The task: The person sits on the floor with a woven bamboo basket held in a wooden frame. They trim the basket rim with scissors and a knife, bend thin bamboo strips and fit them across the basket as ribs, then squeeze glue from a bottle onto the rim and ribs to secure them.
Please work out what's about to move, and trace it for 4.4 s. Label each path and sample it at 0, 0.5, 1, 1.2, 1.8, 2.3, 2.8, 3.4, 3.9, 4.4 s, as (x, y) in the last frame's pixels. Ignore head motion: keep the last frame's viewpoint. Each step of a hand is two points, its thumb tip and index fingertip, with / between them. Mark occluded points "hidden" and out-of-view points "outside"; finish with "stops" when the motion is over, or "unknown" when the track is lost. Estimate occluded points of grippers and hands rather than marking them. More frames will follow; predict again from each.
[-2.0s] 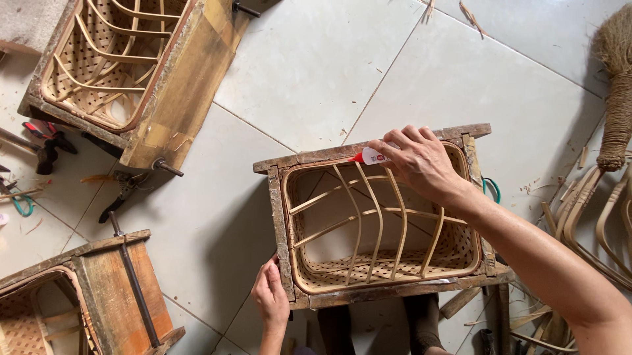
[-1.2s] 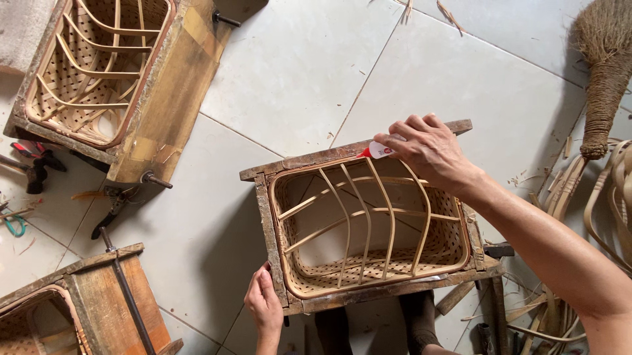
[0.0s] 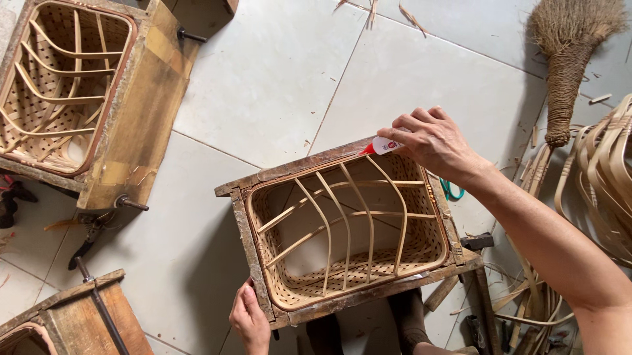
woven bamboo basket in wooden frame: (346, 227) (342, 230) (340, 231) (338, 231) (338, 231) (335, 229) (326, 233) (331, 237) (335, 232) (341, 221)
white glue bottle with red nozzle: (383, 145) (396, 144) (403, 143) (402, 142) (416, 138) (424, 136) (480, 150) (480, 164) stops
left hand: (246, 287)/(251, 276) (243, 289)/(247, 279) (242, 290)/(245, 280) (241, 290)/(244, 281) (240, 291)/(243, 281) (239, 291)/(242, 282) (226, 268)/(230, 259) (243, 266)/(236, 245) (236, 265)/(229, 240) (232, 264)/(222, 254)
right hand: (394, 153)/(377, 133) (403, 151)/(388, 131) (410, 150)/(397, 130) (408, 150)/(394, 130) (423, 145)/(406, 126) (431, 141)/(417, 122) (465, 159)/(483, 141) (456, 193)/(456, 187) (441, 202)/(437, 179) (444, 205)/(440, 185)

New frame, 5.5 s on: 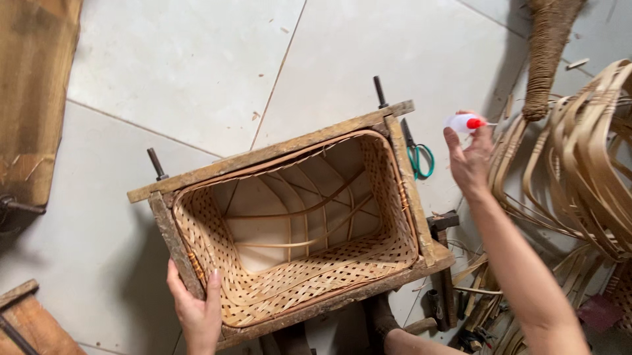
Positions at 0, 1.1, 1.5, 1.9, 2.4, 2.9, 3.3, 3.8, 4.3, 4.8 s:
woven bamboo basket in wooden frame: (294, 225) (298, 226) (299, 226) (302, 223) (305, 222) (307, 220) (307, 218) stops
white glue bottle with red nozzle: (464, 124) (383, 210) (361, 233) (338, 250) (316, 254) (310, 256) (286, 247) (262, 233) (259, 229) (286, 187)
right hand: (442, 130)/(457, 117) (387, 232)/(380, 224) (384, 237)/(364, 227) (353, 245)/(341, 237) (330, 251)/(318, 240) (327, 259)/(326, 249) (297, 252)/(289, 234) (270, 241)/(266, 224) (266, 232)/(263, 220) (290, 198)/(283, 180)

